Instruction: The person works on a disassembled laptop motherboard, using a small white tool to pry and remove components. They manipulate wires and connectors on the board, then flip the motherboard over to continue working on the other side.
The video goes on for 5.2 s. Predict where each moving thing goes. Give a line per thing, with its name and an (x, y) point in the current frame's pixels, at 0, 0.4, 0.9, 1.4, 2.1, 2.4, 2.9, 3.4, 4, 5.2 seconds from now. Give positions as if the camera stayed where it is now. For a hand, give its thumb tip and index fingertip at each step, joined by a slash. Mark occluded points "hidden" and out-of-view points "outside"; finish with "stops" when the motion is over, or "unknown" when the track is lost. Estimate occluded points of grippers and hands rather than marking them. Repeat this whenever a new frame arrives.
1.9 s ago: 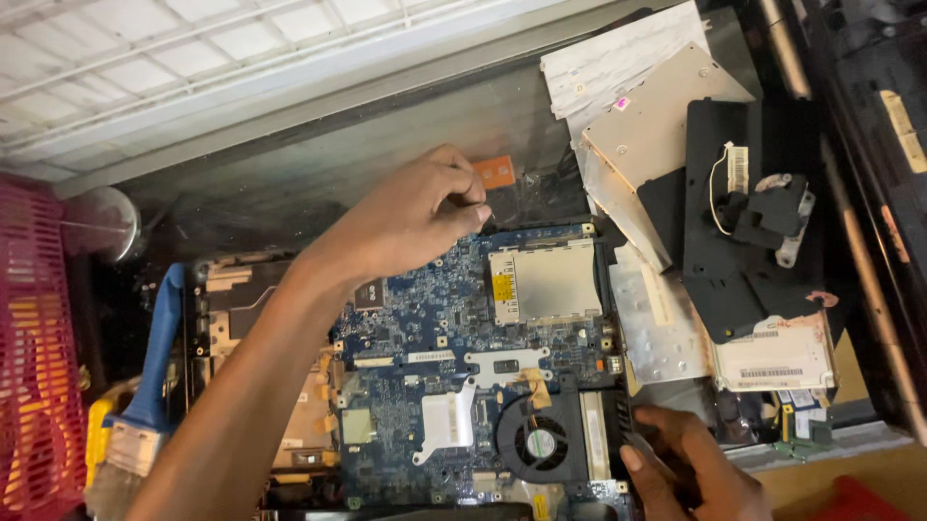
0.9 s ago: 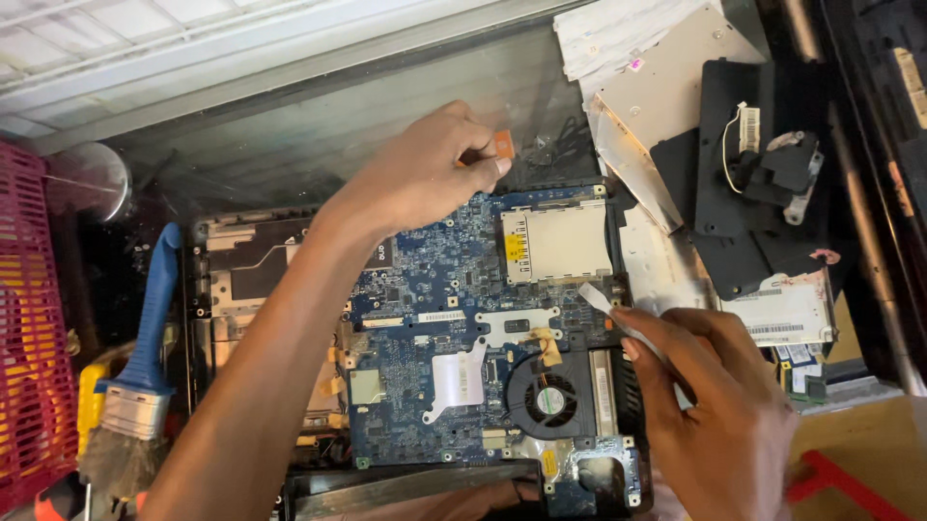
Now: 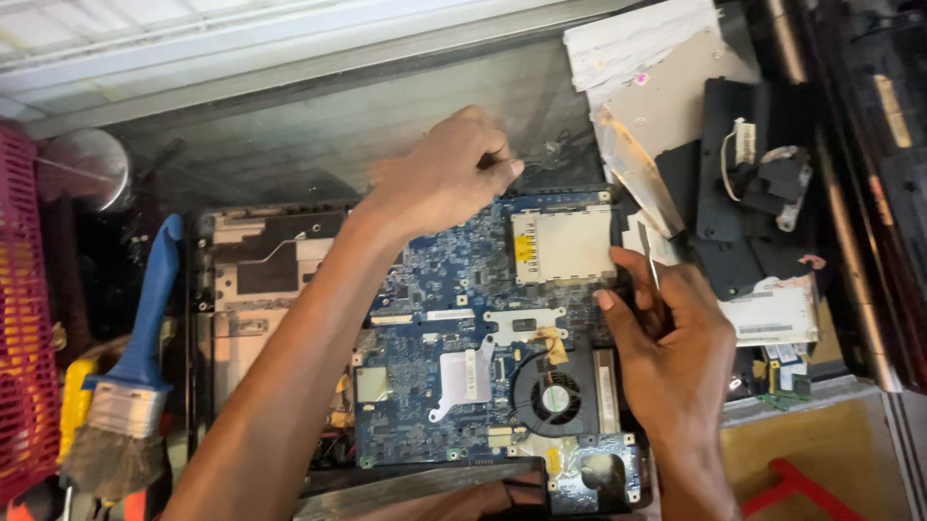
flat metal pry tool: (650, 263) (672, 320) (653, 382) (665, 390) (693, 374) (685, 372) (658, 362) (663, 366) (673, 376) (599, 336)
left hand: (525, 167)/(486, 189) (521, 169)/(498, 194) (605, 219)/(617, 204) (625, 268)/(640, 247) (596, 287)/(640, 266) (569, 403)/(626, 376) (548, 454)/(611, 398) (588, 458)/(599, 395) outside (509, 477)/(496, 471)
right hand: (610, 296)/(627, 295) (653, 350)/(667, 312) (643, 382)/(652, 355) (660, 390)/(669, 369) (682, 384)/(677, 372) (671, 387)/(672, 365) (641, 384)/(655, 360) (645, 384)/(655, 361) (691, 386)/(662, 368) (603, 354)/(600, 330)

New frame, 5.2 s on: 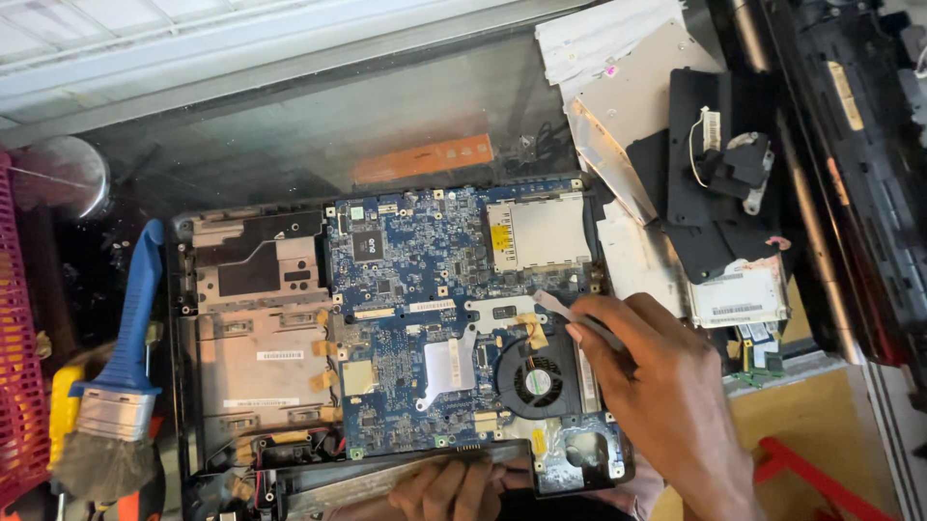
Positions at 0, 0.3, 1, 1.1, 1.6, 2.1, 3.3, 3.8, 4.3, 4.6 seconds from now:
flat metal pry tool: (574, 318) (582, 312) outside hidden hidden hidden hidden hidden hidden hidden
left hand: (497, 464)/(484, 459) (492, 465)/(486, 459) outside outside (542, 504)/(546, 516) (539, 511)/(543, 513) outside/(527, 499) (539, 507)/(543, 471) stops
right hand: (578, 336)/(574, 313) (590, 332)/(588, 304) outside outside (587, 504)/(587, 466) (582, 497)/(588, 475) (561, 517)/(584, 485) (621, 498)/(621, 466) (599, 477)/(632, 435) (631, 515)/(647, 448)

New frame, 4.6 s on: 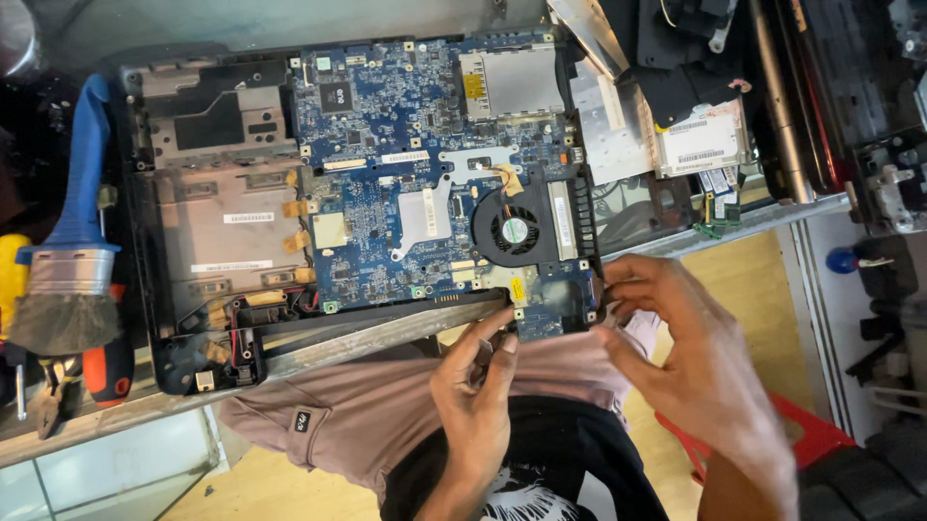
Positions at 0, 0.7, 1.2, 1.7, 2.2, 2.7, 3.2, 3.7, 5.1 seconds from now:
flat metal pry tool: hidden hidden hidden hidden hidden (533, 417) (665, 334) (627, 353) (607, 346)
right hand: (597, 338)/(610, 274) (601, 330)/(603, 301) (694, 379)/(655, 376) (699, 362)/(661, 361) (530, 412)/(525, 406) (578, 435)/(575, 437) (713, 376)/(717, 402) (650, 409)/(653, 408) (607, 389)/(623, 416)

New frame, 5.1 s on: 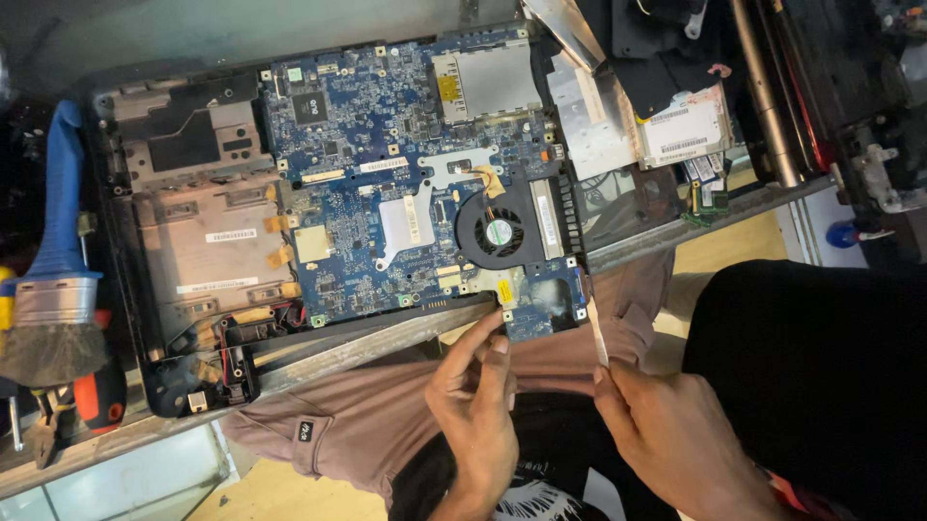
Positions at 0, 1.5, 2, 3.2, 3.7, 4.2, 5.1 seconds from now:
flat metal pry tool: (598, 339) (606, 323) (606, 319) (577, 228) (575, 239) stops
left hand: (502, 345)/(498, 314) (496, 348)/(490, 296) (496, 342)/(490, 290) (501, 336)/(495, 289) (501, 337)/(493, 287) (501, 335)/(505, 287) (500, 345)/(485, 287)
right hand: (600, 382)/(618, 408) (621, 353)/(635, 367) (618, 328)/(638, 371) (581, 234)/(616, 260) (575, 227)/(624, 257) (580, 225)/(621, 257) (586, 230)/(619, 264)

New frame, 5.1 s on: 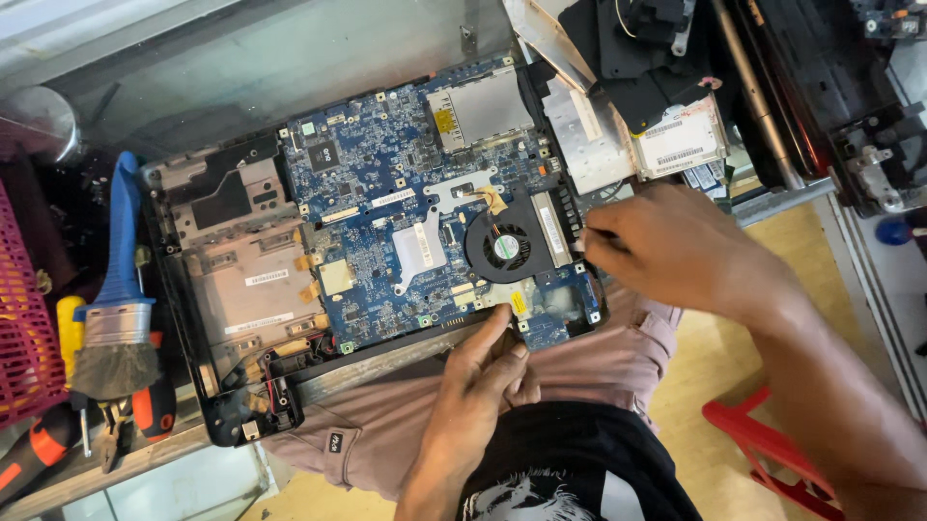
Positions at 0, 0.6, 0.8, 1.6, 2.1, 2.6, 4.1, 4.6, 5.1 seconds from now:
flat metal pry tool: (582, 246) (582, 245) (586, 239) (609, 149) (579, 154) (552, 159) (556, 151) (565, 150) (596, 139)
right hand: (590, 236)/(628, 264) (607, 264)/(604, 246) (603, 237)/(614, 249) (629, 168)/(630, 158) (583, 198)/(576, 194) (569, 168)/(568, 174) (573, 157)/(561, 163) (584, 152)/(571, 149) (610, 136)/(596, 138)

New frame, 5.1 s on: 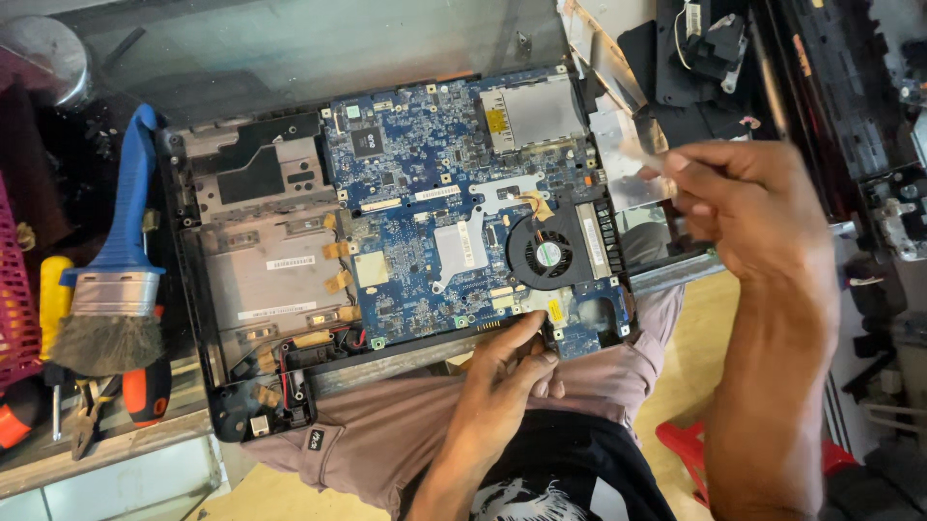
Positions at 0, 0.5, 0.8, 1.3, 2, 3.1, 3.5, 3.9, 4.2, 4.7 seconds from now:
flat metal pry tool: (652, 161) (656, 130) (640, 64) outside (646, 152) (641, 171) (621, 108) (582, 88) (593, 66) (600, 86)
left hand: (551, 357)/(537, 304) (553, 358)/(540, 301) (551, 356)/(544, 303) (549, 358)/(546, 301) (551, 358)/(554, 340) (551, 358)/(554, 327) (549, 358)/(541, 310) (552, 358)/(552, 313) (550, 358)/(546, 306) (554, 355)/(547, 299)
right hand: (668, 160)/(650, 159) (673, 143)/(658, 148) (594, 63)/(636, 101) (554, 34)/outside (670, 163)/(667, 185) (661, 185)/(663, 205) (631, 117)/(631, 147) (590, 97)/(589, 124) (595, 87)/(610, 120) (578, 102)/(602, 136)

